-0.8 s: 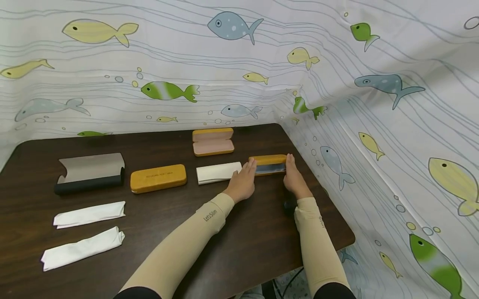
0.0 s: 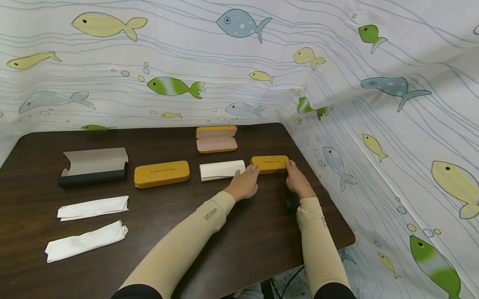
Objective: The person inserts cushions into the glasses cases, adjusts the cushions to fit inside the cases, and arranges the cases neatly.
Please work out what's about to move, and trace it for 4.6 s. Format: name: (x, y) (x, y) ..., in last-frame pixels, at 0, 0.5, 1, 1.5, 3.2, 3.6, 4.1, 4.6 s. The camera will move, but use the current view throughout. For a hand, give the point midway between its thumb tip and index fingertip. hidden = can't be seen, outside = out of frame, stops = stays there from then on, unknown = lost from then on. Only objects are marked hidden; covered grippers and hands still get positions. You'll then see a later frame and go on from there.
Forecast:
folded white cloth cushion: (86, 242) (86, 242) (86, 242) (86, 242) (86, 242) (88, 236) (88, 237) (88, 232)
left hand: (255, 176) (238, 174) (207, 180) (162, 181) (54, 233) (50, 246) (47, 249) (48, 250)
right hand: (286, 169) (278, 167) (247, 165) (197, 171) (110, 222) (107, 228) (109, 233) (105, 228)

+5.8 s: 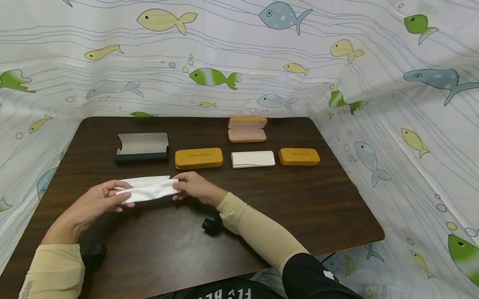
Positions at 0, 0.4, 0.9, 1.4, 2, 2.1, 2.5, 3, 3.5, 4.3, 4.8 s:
folded white cloth cushion: (147, 192) (156, 186) (168, 180) (180, 175) (189, 173) (191, 171) (197, 164) (203, 157) (214, 150) (227, 139) (234, 135)
left hand: (124, 195) (132, 190) (142, 182) (153, 177) (164, 172) (167, 169) (173, 162) (181, 156) (192, 150) (205, 137) (212, 131)
right hand: (163, 186) (172, 181) (182, 176) (194, 172) (203, 170) (206, 168) (212, 160) (214, 153) (224, 148) (241, 139) (241, 130)

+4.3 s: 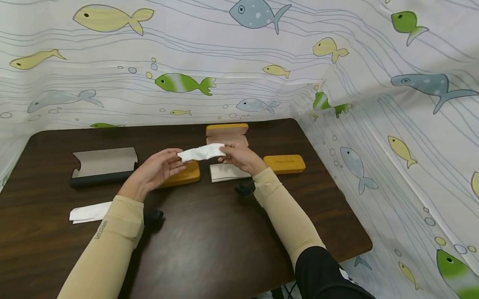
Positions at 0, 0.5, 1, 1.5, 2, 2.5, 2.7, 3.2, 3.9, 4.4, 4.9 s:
folded white cloth cushion: (202, 152) (211, 145) (216, 142) (220, 143) (223, 143) (225, 143) stops
left hand: (175, 152) (184, 144) (193, 139) (196, 140) (197, 141) (201, 141) (206, 146) (210, 154) (203, 134) (206, 138) (206, 144)
right hand: (218, 150) (220, 139) (221, 137) (227, 138) (234, 138) (238, 138) (240, 137) (238, 139) (241, 125) (240, 131) (240, 137)

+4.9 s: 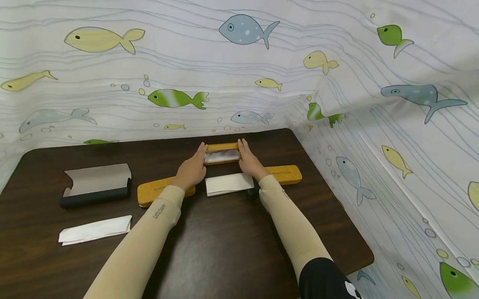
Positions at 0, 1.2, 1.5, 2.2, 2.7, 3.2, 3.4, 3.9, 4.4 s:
folded white cloth cushion: (95, 230) (95, 230) (95, 230) (95, 230) (95, 230) (92, 233) (92, 233) (91, 235) (85, 228)
left hand: (200, 156) (195, 163) (182, 166) (113, 198) (72, 223) (59, 235) (57, 237) (55, 240) (50, 239)
right hand: (235, 148) (231, 156) (217, 157) (165, 177) (128, 205) (117, 226) (114, 227) (112, 227) (106, 226)

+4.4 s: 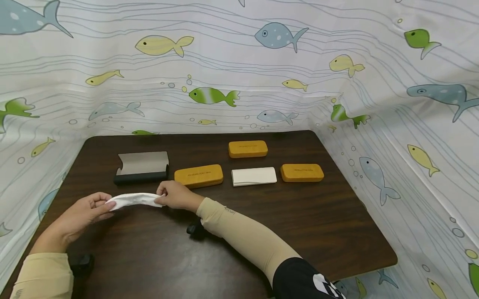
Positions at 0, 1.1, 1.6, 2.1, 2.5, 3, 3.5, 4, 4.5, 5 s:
folded white cloth cushion: (136, 199) (137, 174) (137, 170) (138, 170) (138, 170) (138, 168) (139, 170) (143, 170) stops
left hand: (109, 206) (109, 174) (113, 169) (113, 170) (114, 168) (115, 166) (120, 172) (113, 160) (127, 153) unknown
right hand: (151, 201) (153, 171) (152, 167) (152, 165) (151, 166) (154, 166) (151, 172) (152, 154) (153, 155) unknown

